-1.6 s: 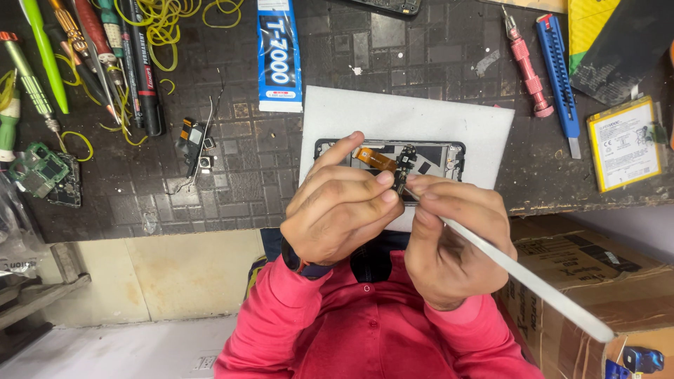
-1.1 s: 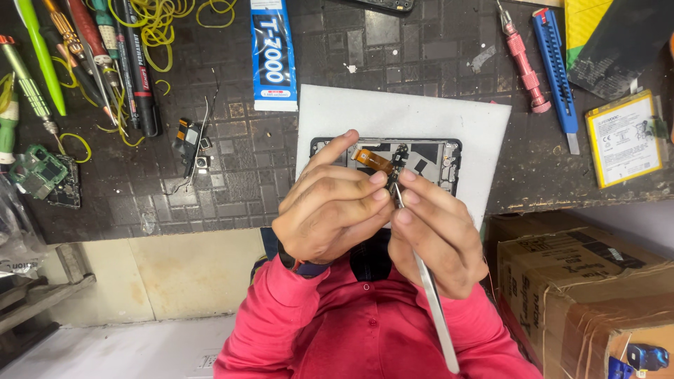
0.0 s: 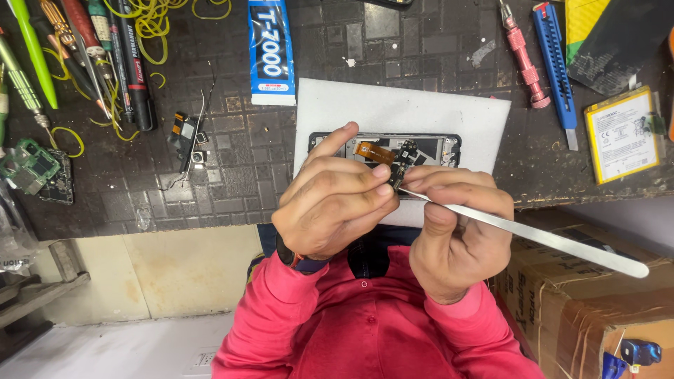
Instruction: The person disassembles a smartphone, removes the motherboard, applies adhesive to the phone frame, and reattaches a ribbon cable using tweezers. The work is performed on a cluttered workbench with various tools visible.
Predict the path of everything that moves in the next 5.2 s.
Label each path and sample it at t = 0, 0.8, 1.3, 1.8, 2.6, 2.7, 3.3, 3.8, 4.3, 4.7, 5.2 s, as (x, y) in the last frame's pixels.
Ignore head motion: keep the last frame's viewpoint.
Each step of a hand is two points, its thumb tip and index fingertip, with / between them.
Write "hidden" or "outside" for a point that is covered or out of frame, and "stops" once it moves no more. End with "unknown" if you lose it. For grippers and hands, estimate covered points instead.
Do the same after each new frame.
small circuit board with orange ribbon cable: (396, 163) (396, 161) (399, 164) (393, 165) (400, 164) (401, 167) (400, 169) (369, 158) (377, 149) (428, 177) (437, 177)
long silver tweezers: (523, 231) (532, 206) (532, 184) (461, 275) (539, 246) (545, 228) (545, 211) (578, 79) (504, 94) (494, 84) (494, 84)
left hand: (401, 196)/(386, 189) (404, 185)/(394, 186) (405, 188)/(393, 188) (403, 195)/(394, 188) (395, 184)/(381, 180) (396, 185)/(382, 182) (394, 182)/(377, 177) (360, 168)/(321, 162) (377, 175)/(370, 179) (405, 205)/(413, 204) (407, 196)/(419, 189)
right hand: (433, 202)/(445, 187) (429, 179)/(429, 177) (424, 177)/(429, 173) (399, 190)/(414, 185) (467, 217)/(460, 180) (461, 213)/(469, 182) (470, 198)/(492, 172) (524, 125)/(529, 112) (513, 119)/(526, 116) (473, 197)/(479, 153) (445, 195)/(457, 166)

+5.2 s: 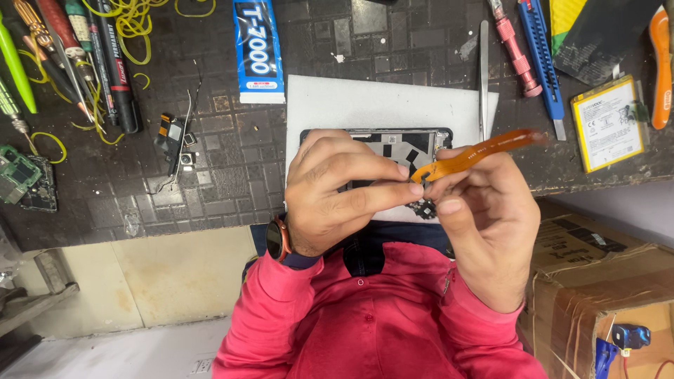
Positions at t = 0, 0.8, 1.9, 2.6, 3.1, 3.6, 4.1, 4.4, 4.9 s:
small circuit board with orange ribbon cable: (432, 174) (429, 199) (427, 173) (422, 175) (421, 171) (423, 171) (434, 173) (432, 172) (427, 175)
left hand: (403, 194)/(415, 187) (385, 211)/(390, 213) (386, 171)/(387, 163) (395, 169)/(395, 160) (390, 167)/(398, 147) (398, 173)/(414, 152) (417, 178)/(442, 146) stops
right hand: (441, 192)/(451, 162) (438, 218)/(440, 207) (457, 153)/(464, 144) (447, 152)/(452, 141) (443, 159)/(455, 150) (406, 206)/(450, 157) (417, 221)/(461, 182) (413, 222)/(448, 179) (398, 227)/(443, 180)

